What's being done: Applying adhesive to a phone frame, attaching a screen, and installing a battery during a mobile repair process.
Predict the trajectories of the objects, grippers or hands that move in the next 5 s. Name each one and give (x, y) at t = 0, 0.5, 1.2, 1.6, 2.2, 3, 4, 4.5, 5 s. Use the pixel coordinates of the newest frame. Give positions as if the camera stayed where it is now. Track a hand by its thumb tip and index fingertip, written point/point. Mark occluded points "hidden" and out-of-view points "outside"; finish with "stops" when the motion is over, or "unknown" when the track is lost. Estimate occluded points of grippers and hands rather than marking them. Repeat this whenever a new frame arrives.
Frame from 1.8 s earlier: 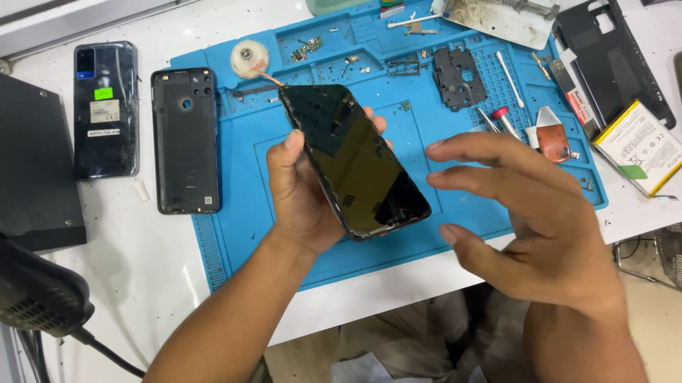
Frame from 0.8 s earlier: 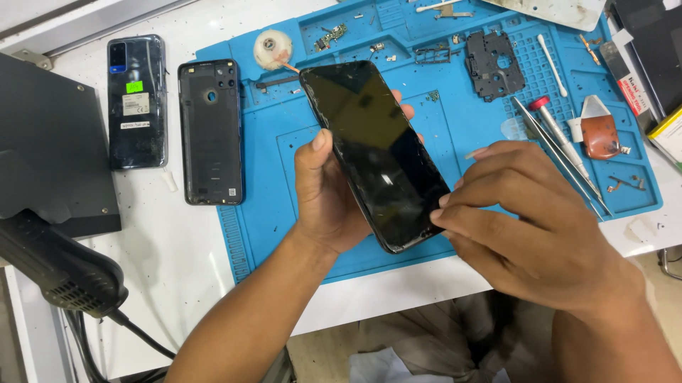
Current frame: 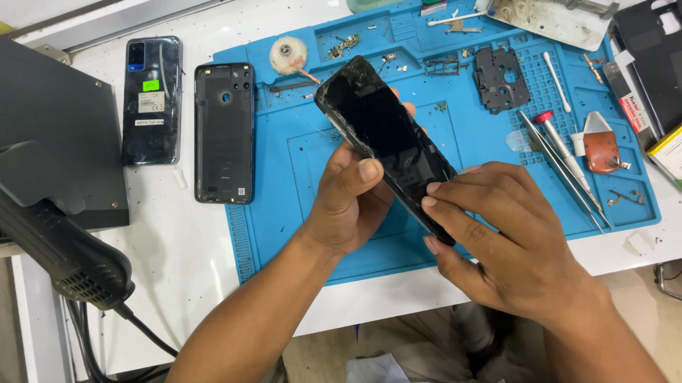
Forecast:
black smartphone with its back removed: (392, 151) (391, 144) (393, 174) (394, 177) (424, 164) (382, 167) (429, 146) (419, 155) (417, 157)
left hand: (378, 163)/(396, 101) (383, 154)/(418, 112) (378, 176)/(421, 157) (384, 184)/(433, 152) (405, 155)/(403, 108) (345, 131)/(415, 113) (421, 161)/(414, 125) (401, 143)/(403, 139) (398, 125)/(406, 131)
right hand: (428, 235)/(430, 209) (412, 222)/(403, 218) (442, 221)/(454, 210) (445, 223)/(453, 223) (449, 203)/(460, 204) (431, 207)/(440, 190) (456, 188)/(442, 184) (446, 198)/(436, 188) (447, 190)/(434, 198)

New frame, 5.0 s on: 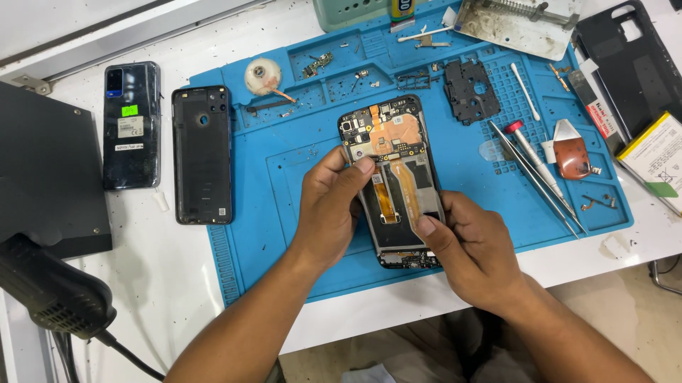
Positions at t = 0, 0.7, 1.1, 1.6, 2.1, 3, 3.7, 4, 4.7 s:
left hand: (371, 153)/(380, 157) (367, 163)/(379, 147) (366, 163)/(379, 147) (371, 157)/(382, 145) (379, 156)/(397, 146) (389, 168)/(398, 146) (362, 178)/(373, 157) (364, 177)/(376, 153) (369, 178)/(376, 152)
right hand: (424, 211)/(413, 219) (424, 218)/(415, 222) (423, 219)/(412, 222) (424, 218)/(410, 216) (427, 221)/(415, 220) (430, 223)/(416, 221) (421, 231)/(413, 226) stops

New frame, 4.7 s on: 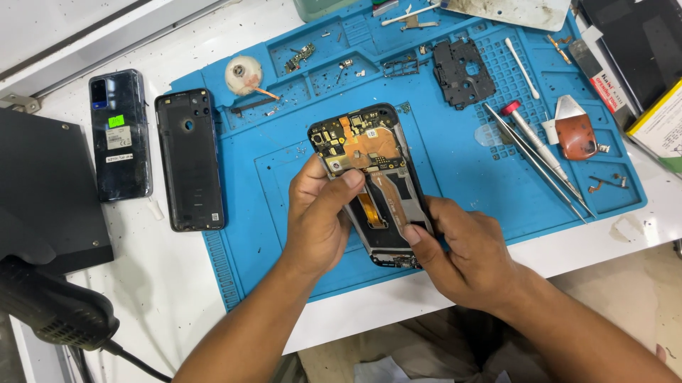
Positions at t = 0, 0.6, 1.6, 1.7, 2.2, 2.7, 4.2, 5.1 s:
black smartphone with its back removed: (371, 184) (369, 182) (389, 168) (390, 168) (377, 181) (378, 184) (383, 183) (374, 198)
left hand: (355, 176)/(362, 148) (357, 176)/(361, 147) (390, 194)/(386, 159) (391, 192)/(385, 162) (368, 177)/(376, 169) (371, 180)/(379, 175) (376, 186)/(378, 178) (369, 220)/(414, 152)
right hand: (416, 226)/(408, 222) (418, 227)/(409, 222) (430, 208)/(417, 214) (430, 208)/(418, 213) (421, 222)/(413, 226) (421, 221)/(412, 231) (423, 218)/(412, 228) (453, 220)/(416, 230)

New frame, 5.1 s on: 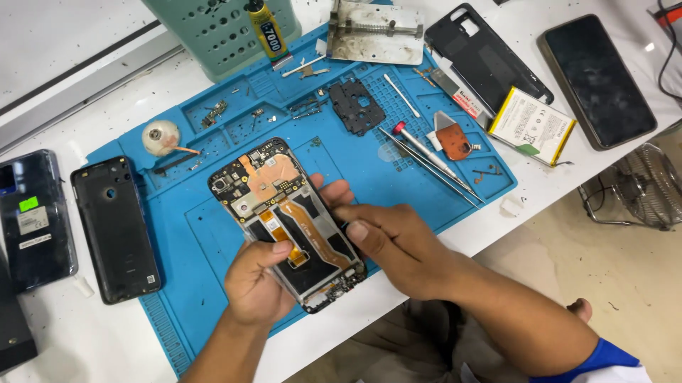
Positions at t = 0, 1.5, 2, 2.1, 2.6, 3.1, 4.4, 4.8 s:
black smartphone with its back removed: (288, 226) (284, 220) (282, 219) (282, 218) (295, 224) (310, 231) stops
silver phone battery with yellow edges: (532, 127) (471, 190) (432, 193) (426, 195) (412, 209) (406, 212) (399, 213) (399, 212)
left hand: (283, 245)/(318, 179) (274, 230)/(309, 177) (272, 229)/(309, 177) (272, 229)/(309, 177) (283, 234)/(329, 186) (300, 234)/(343, 192) (295, 230)/(341, 190) (293, 229)/(340, 190)
right hand: (352, 229)/(332, 246) (472, 188)/(488, 150) (446, 199)/(446, 151) (438, 200)/(442, 158) (422, 205)/(424, 166) (412, 208)/(411, 167) (437, 221)/(400, 173) (422, 216)/(399, 171)

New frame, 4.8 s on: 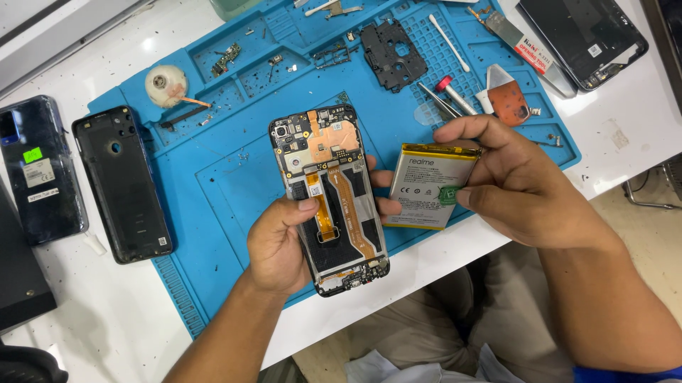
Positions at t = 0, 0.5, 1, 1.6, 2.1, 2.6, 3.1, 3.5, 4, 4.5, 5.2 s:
silver phone battery with yellow edges: (430, 186) (429, 186) (426, 186) (426, 185) (425, 186) (426, 186) (428, 187) (427, 189) (442, 174) (389, 234) (360, 235)
left hand: (314, 204)/(368, 159) (315, 205)/(369, 158) (313, 206)/(367, 159) (314, 205)/(367, 158) (313, 206)/(366, 157) (312, 205)/(365, 156) (310, 204)/(366, 157) (308, 203)/(366, 156) (310, 203)/(364, 156) (308, 203)/(341, 177) (314, 206)/(353, 204)
right hand: (462, 193)/(440, 139) (453, 193)/(433, 142) (450, 191)/(430, 143) (446, 194)/(428, 145) (444, 194)/(427, 146) (445, 195)/(428, 143) (446, 197)/(429, 145) (445, 205)/(429, 148) (456, 201)/(451, 139) (425, 233)/(389, 207) (393, 239)/(363, 197)

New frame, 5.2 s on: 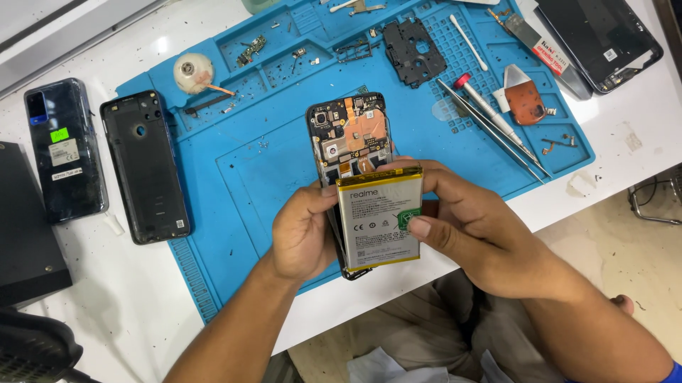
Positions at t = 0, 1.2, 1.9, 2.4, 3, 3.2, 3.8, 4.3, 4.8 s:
black smartphone with its back removed: (355, 183) (355, 188) (354, 189) (346, 189) (342, 188) (342, 186) (338, 181) (343, 185) (349, 176)
silver phone battery with yellow edges: (380, 218) (372, 212) (367, 211) (358, 213) (353, 213) (352, 211) (350, 204) (354, 208) (358, 200)
left hand: (332, 193)/(371, 192) (343, 194)/(375, 173) (342, 195)/(370, 169) (337, 200)/(364, 169) (343, 206)/(363, 160) (358, 205)/(379, 146) (355, 204)/(372, 144) (362, 204)/(372, 145) (369, 188)/(385, 151)
right hand: (414, 222)/(384, 182) (402, 215)/(371, 172) (391, 210)/(378, 167) (380, 218)/(387, 155) (378, 216)/(393, 151) (394, 203)/(402, 179) (388, 221)/(400, 190) (401, 203)/(408, 208) (398, 212)/(409, 210)

